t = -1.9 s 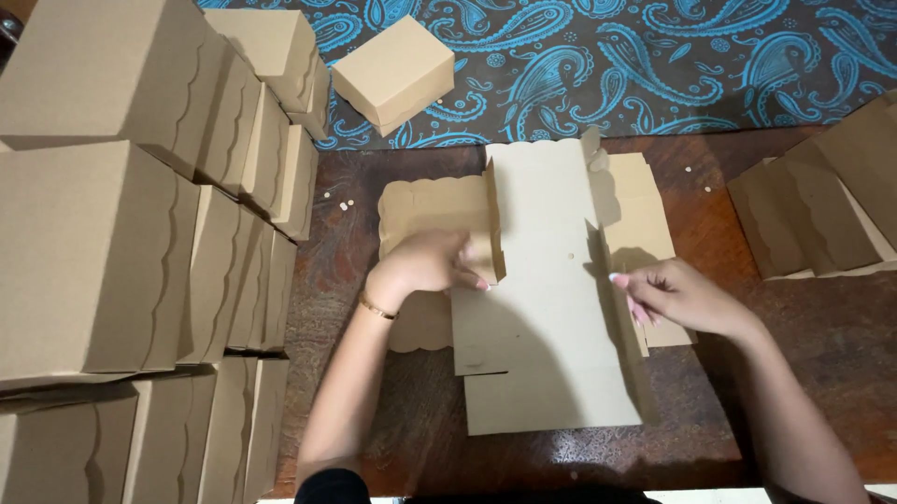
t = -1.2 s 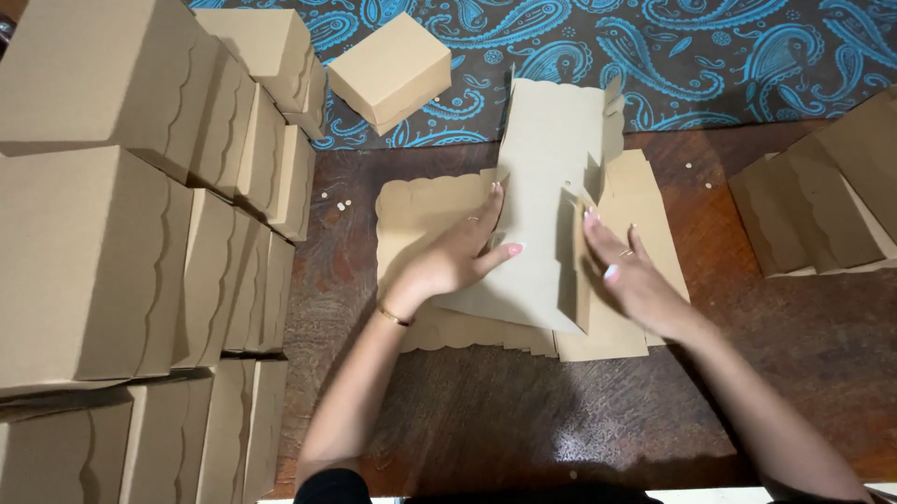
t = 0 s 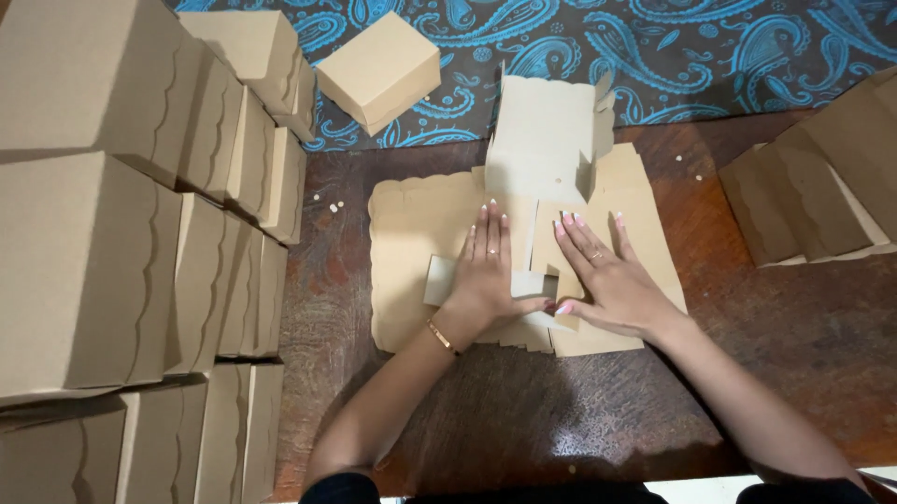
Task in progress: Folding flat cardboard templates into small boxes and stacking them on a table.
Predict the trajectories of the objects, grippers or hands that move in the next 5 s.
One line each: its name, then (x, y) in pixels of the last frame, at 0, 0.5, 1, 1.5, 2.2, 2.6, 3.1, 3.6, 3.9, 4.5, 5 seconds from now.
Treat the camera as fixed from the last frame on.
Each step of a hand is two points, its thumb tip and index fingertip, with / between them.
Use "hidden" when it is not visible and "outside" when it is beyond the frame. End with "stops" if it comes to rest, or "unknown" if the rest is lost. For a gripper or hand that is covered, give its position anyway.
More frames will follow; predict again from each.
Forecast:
cardboard box template with white inner side: (535, 203) (534, 203) (531, 198) (535, 198) (536, 198) (536, 198) (538, 200) (540, 196) (536, 193) (527, 182) (538, 203)
left hand: (549, 309)/(503, 221) (543, 304)/(508, 218) (470, 269)/(421, 273) (513, 302)/(467, 295) (555, 374)/(522, 291) (550, 366)/(536, 280) (504, 292)/(483, 222) (519, 335)/(493, 218) (514, 332)/(491, 217) (520, 288)/(500, 227) (501, 260)/(494, 264)
right hand: (547, 313)/(554, 231) (547, 322)/(555, 236) (557, 298)/(587, 211) (542, 300)/(584, 212) (545, 299)/(588, 214) (551, 296)/(596, 202) (631, 250)/(626, 243) (590, 332)/(568, 242) (598, 327)/(600, 280) (575, 300)/(581, 255) (606, 272)/(604, 266)

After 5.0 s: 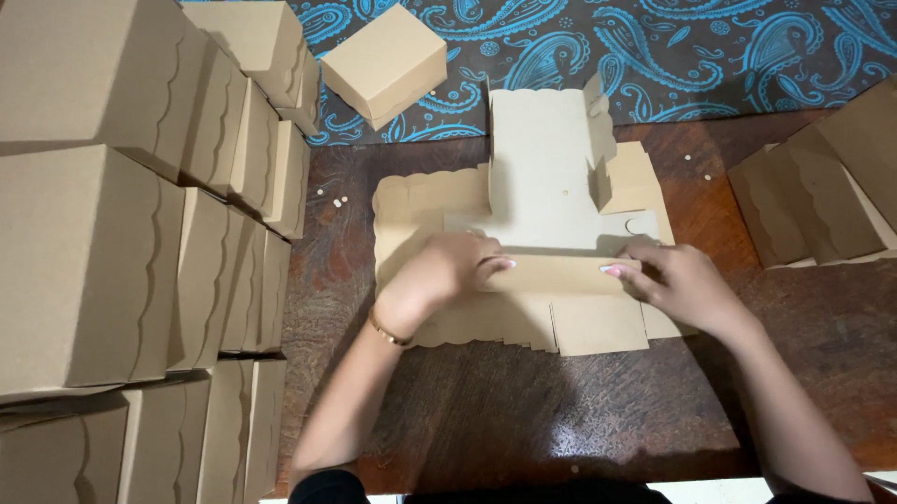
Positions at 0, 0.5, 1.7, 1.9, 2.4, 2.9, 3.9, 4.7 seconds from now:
cardboard box template with white inner side: (545, 203) (544, 203) (544, 201) (544, 202) (530, 231) (530, 263) (551, 237) (559, 236)
left hand: (507, 260)/(499, 263) (520, 259)/(520, 246) (558, 282)/(566, 239) (560, 287)/(564, 238) (554, 330)/(539, 261) (505, 304)/(510, 277) (515, 259)/(492, 210) (522, 261)/(512, 206)
right hand: (612, 273)/(611, 267) (590, 266)/(596, 256) (559, 281)/(565, 225) (558, 283)/(566, 225) (553, 304)/(570, 268) (551, 308)/(579, 313) (562, 278)/(605, 217) (602, 272)/(623, 294)

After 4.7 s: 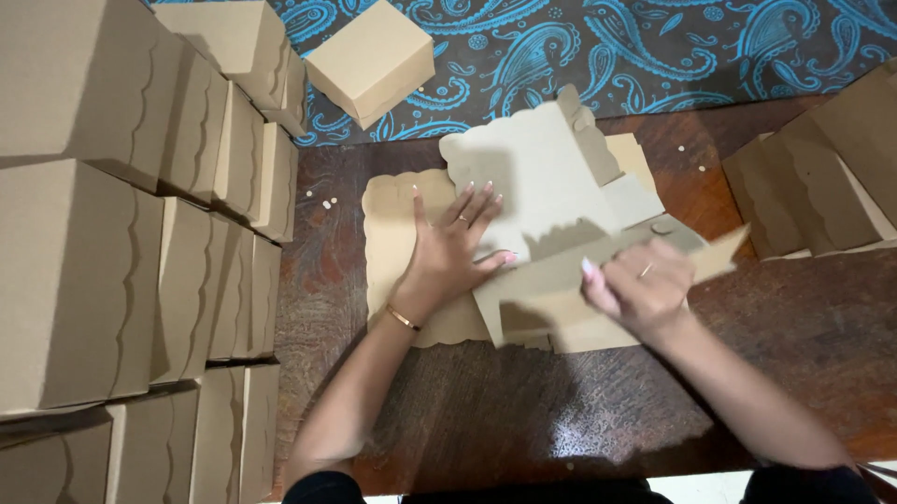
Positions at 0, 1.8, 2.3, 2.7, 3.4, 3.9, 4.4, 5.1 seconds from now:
cardboard box template with white inner side: (549, 231) (540, 213) (538, 217) (536, 215) (540, 217) (580, 200) (659, 248) (520, 235)
left hand: (513, 258)/(502, 201) (574, 319)/(558, 245) (577, 347)/(553, 254) (583, 346)/(553, 255) (583, 350)/(558, 257) (461, 206)/(467, 184) (541, 342)/(550, 239) (507, 261)/(506, 229)
right hand: (592, 268)/(615, 289) (513, 147)/(522, 138) (515, 146)/(521, 140) (517, 141)/(522, 139) (532, 145)/(539, 147) (758, 158)/(687, 176) (825, 184)/(794, 175) (549, 124)/(544, 85)

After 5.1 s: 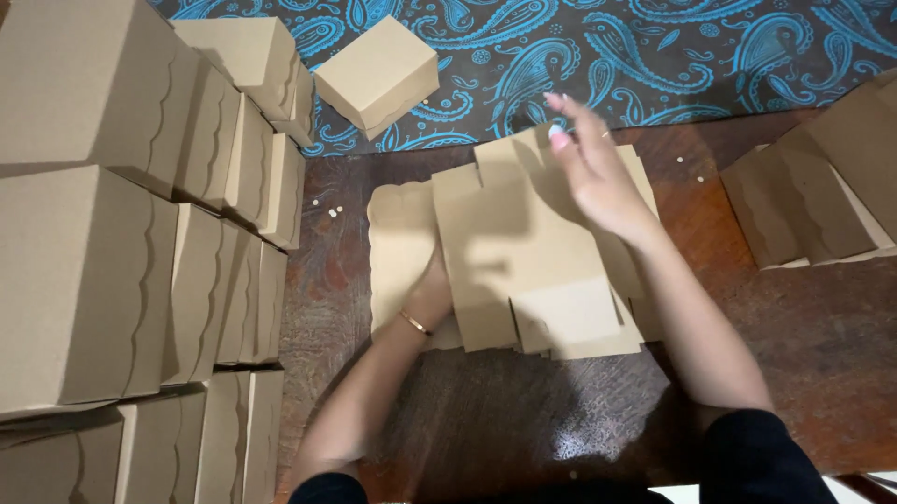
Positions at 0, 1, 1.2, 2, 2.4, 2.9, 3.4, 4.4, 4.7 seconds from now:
cardboard box template with white inner side: (526, 245) (487, 258) (485, 259) (512, 215) (571, 173) (560, 224) (560, 232) stops
left hand: (512, 270)/(510, 240) (442, 291)/(435, 257) (470, 261)/(460, 222) (473, 281)/(449, 194) (450, 215)/(416, 184) (433, 243)/(448, 171) (504, 268)/(470, 200) (504, 258)/(462, 194) (439, 232)/(432, 168)
right hand: (555, 137)/(549, 100) (580, 154)/(533, 136) (568, 159)/(525, 142) (516, 306)/(509, 224) (672, 192)/(757, 153) (557, 268)/(554, 208) (542, 289)/(542, 229) (539, 294)/(536, 233) (531, 279)/(536, 230)

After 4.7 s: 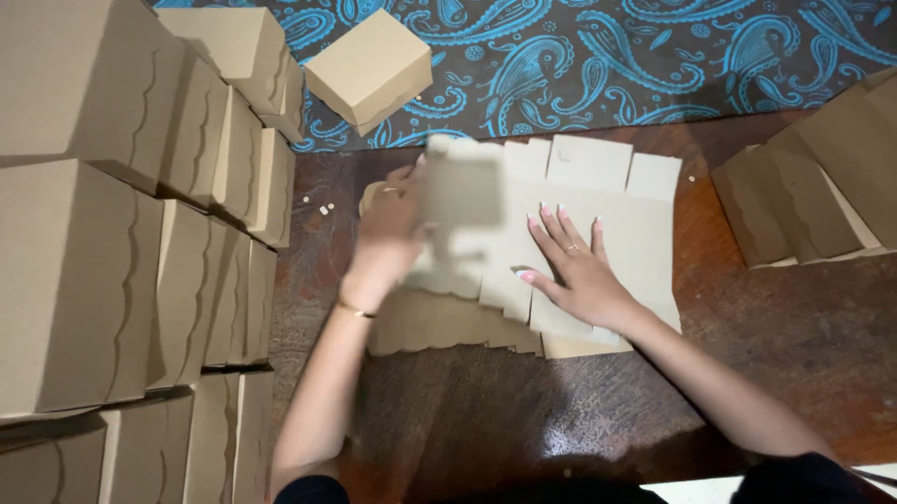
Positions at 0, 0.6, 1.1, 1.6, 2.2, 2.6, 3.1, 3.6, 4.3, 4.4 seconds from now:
cardboard box template with white inner side: (547, 231) (504, 243) (506, 269) (482, 239) (427, 219) (493, 169) (487, 114) (463, 114) stops
left hand: (430, 225)/(424, 161) (349, 193)/(387, 150) (403, 190)/(417, 127) (545, 305)/(567, 262) (529, 275)/(522, 265) (526, 241)/(512, 245) (484, 165)/(478, 181) (454, 149)/(467, 188) (481, 176)/(477, 174) (478, 168)/(476, 169)
right hand: (523, 273)/(527, 224) (637, 215)/(654, 192) (608, 266)/(607, 245) (583, 228)/(589, 256) (559, 247)/(557, 245) (571, 224)/(571, 236) (557, 141)/(553, 160) (498, 183)/(504, 191) (517, 166)/(517, 172) (520, 164)/(516, 172)

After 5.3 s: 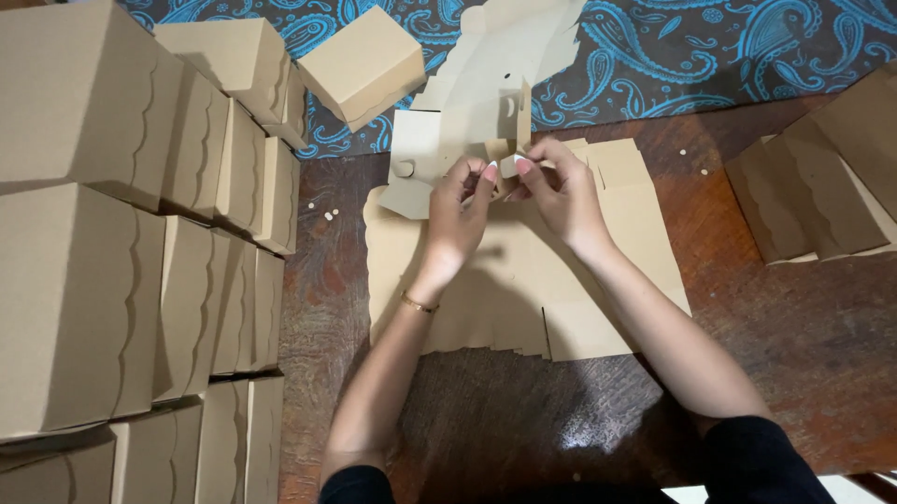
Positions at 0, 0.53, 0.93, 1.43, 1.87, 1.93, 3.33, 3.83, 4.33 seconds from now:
cardboard box template with white inner side: (476, 112) (473, 114) (471, 117) (473, 134) (477, 142) (480, 143) (526, 107) (527, 108) (519, 118)
left hand: (491, 168)/(495, 180) (493, 170)/(495, 183) (493, 178)/(493, 178) (535, 194)/(542, 195) (520, 186)/(529, 183) (520, 184)/(532, 189) (467, 168)/(441, 161) (449, 164)/(459, 152) (456, 173)/(462, 180)
right hand: (522, 160)/(521, 168) (520, 163)/(525, 175) (518, 167)/(524, 174) (562, 174)/(561, 179) (541, 181)/(538, 188) (542, 178)/(538, 185) (600, 149)/(613, 159) (588, 149)/(618, 118) (498, 209)/(511, 206)

